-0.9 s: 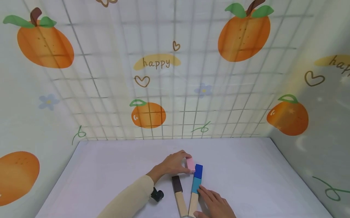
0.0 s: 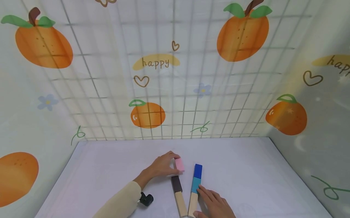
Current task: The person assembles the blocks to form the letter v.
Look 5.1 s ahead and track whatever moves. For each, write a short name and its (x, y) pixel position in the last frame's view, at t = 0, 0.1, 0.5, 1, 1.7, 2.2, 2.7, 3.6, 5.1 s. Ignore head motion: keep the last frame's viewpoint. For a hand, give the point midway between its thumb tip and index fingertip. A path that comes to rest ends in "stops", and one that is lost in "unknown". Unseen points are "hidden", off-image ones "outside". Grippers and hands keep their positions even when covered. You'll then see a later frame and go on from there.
pink block: (179, 165) (178, 165) (174, 166) stops
left hand: (192, 162) (191, 163) (188, 164) (186, 166) (184, 167) (183, 167) (183, 166) (183, 167) (187, 169)
right hand: (204, 196) (204, 196) (204, 196) (204, 196) (204, 195) (204, 196) (204, 195) (204, 196) (208, 183)

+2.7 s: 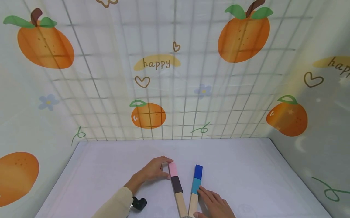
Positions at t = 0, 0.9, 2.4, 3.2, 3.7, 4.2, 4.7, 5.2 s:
left hand: (183, 167) (183, 167) (187, 169) (189, 175) (189, 175) (194, 185) unknown
right hand: (204, 196) (204, 196) (208, 184) (205, 181) (204, 181) (204, 186) stops

